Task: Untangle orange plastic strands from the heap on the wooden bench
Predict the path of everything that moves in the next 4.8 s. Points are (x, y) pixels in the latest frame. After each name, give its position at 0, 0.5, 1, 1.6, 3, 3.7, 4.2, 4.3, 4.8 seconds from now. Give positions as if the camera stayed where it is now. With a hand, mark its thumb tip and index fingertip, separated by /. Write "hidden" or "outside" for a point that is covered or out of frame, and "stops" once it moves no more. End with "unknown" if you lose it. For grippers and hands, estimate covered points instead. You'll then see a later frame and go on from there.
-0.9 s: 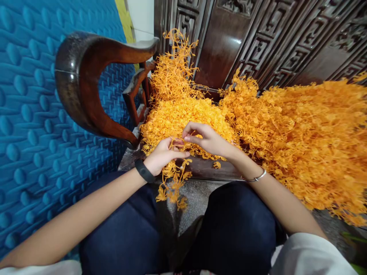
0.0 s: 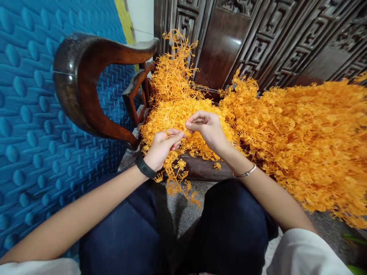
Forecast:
orange plastic branching sprig: (177, 170) (172, 171) (170, 157) (176, 171) (184, 158) (177, 167) (167, 176) (166, 176) (170, 177)
left hand: (187, 135)/(185, 140) (175, 139)/(180, 139) (161, 123)/(170, 129) (185, 141)/(184, 154) (168, 133)/(179, 135) (177, 139)/(176, 158) (178, 142)/(179, 165) (178, 140)/(179, 163) (175, 142)/(181, 156)
right hand: (185, 120)/(192, 121) (191, 111)/(192, 96) (176, 149)/(177, 145) (185, 137)/(190, 133) (172, 148)/(171, 143) (178, 142)/(176, 141) (185, 138)/(187, 139) (184, 136)/(186, 137) (220, 104)/(219, 102)

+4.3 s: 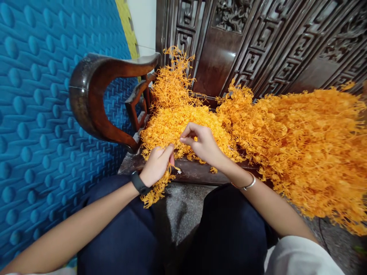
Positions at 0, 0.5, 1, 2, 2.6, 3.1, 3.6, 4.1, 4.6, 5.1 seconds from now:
orange plastic branching sprig: (162, 177) (166, 178) (175, 171) (183, 170) (179, 175) (180, 160) (171, 154) (172, 161) (169, 169) (172, 168)
left hand: (174, 144)/(174, 165) (171, 145)/(177, 159) (170, 138)/(182, 144) (187, 157)/(186, 157) (184, 165)/(179, 171) (177, 148)/(176, 150) (170, 140)/(167, 143) (183, 154)/(182, 155) (179, 156)/(178, 162) (183, 154)/(180, 161)
right hand: (180, 140)/(182, 141) (215, 111)/(213, 109) (188, 116)/(187, 112) (175, 149)/(177, 147) (197, 116)/(202, 120) (191, 115)/(189, 112) (187, 123)/(186, 120) (172, 142)/(175, 141) (212, 108)/(212, 108) (189, 117)/(188, 108)

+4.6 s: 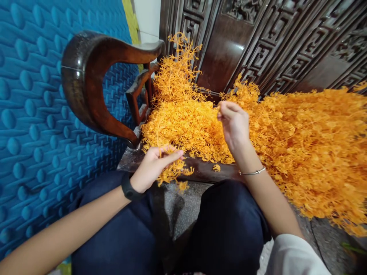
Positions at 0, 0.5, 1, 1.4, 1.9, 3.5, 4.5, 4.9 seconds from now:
orange plastic branching sprig: (173, 167) (176, 165) (173, 164) (173, 166) (169, 153) (166, 162) (165, 156) (164, 151)
left hand: (184, 153)/(183, 159) (189, 150)/(185, 158) (188, 154)/(185, 156) (183, 147)/(181, 157) (180, 143)/(180, 136) (180, 151)/(174, 159) (174, 143)/(170, 148) (172, 140)/(169, 143)
right hand: (220, 102)/(221, 102) (195, 111)/(194, 101) (172, 147)/(177, 148) (219, 96)/(220, 99) (186, 129)/(185, 131) (210, 105)/(211, 99) unknown

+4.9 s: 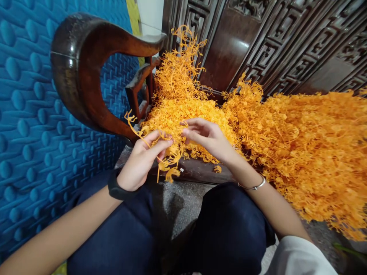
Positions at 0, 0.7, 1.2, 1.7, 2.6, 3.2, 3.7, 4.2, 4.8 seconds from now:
orange plastic branching sprig: (166, 152) (161, 158) (165, 155) (171, 165) (172, 164) (169, 176) (165, 159) (164, 154) (165, 159)
left hand: (174, 141)/(171, 144) (179, 147)/(176, 147) (179, 143)/(170, 148) (188, 155)/(180, 160) (185, 150)/(182, 164) (180, 157)/(175, 174) (178, 145)/(177, 155) (174, 140)/(171, 149) (178, 148)/(172, 157)
right hand: (184, 131)/(182, 127) (173, 143)/(178, 135) (186, 121)/(192, 129) (227, 85)/(227, 91) (188, 125)/(190, 131) (221, 101)/(219, 104) (190, 120)/(184, 120) (179, 126)/(181, 131) (187, 138)/(179, 131)

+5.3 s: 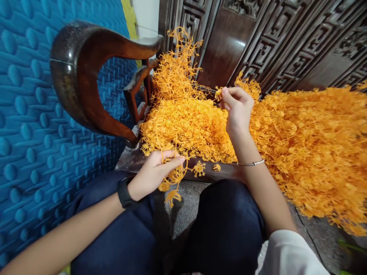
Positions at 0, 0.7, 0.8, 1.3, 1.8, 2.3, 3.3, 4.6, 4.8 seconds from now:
orange plastic branching sprig: (173, 167) (167, 158) (167, 158) (167, 155) (167, 148) (159, 160) (165, 156) (152, 155) (157, 157)
left hand: (185, 158)/(180, 168) (180, 146)/(175, 152) (179, 146)/(175, 152) (177, 145)/(173, 152) (174, 144)/(171, 145) (170, 147)/(165, 153) (187, 165)/(181, 146) (176, 151)/(173, 157) (179, 159)/(174, 167)
right hand: (219, 92)/(217, 98) (180, 145)/(175, 136) (179, 146)/(174, 137) (188, 137)/(187, 129) (198, 119)/(213, 110) (241, 99)/(259, 98) (198, 135)/(197, 136) (197, 134)/(194, 129) (209, 141)/(204, 135)

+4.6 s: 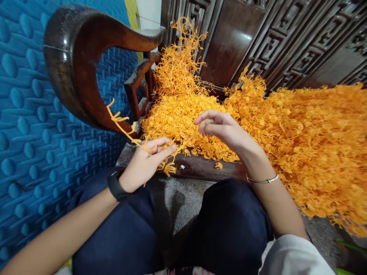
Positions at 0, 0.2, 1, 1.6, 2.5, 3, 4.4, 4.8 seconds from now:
orange plastic branching sprig: (154, 152) (159, 154) (157, 157) (154, 155) (156, 149) (154, 145) (145, 156) (157, 131)
left hand: (178, 148)/(176, 155) (181, 157)/(176, 165) (180, 160)/(181, 138) (182, 155)/(181, 162) (166, 132)/(175, 136) (172, 131)/(171, 142) (161, 134)/(161, 148) (181, 118)/(184, 126)
right hand: (200, 131)/(197, 126) (213, 138)/(208, 132) (192, 130)/(187, 130) (180, 126)/(180, 127) (197, 129)/(190, 123) (188, 119)/(192, 120) (247, 76)/(247, 85) (219, 101)/(220, 98)

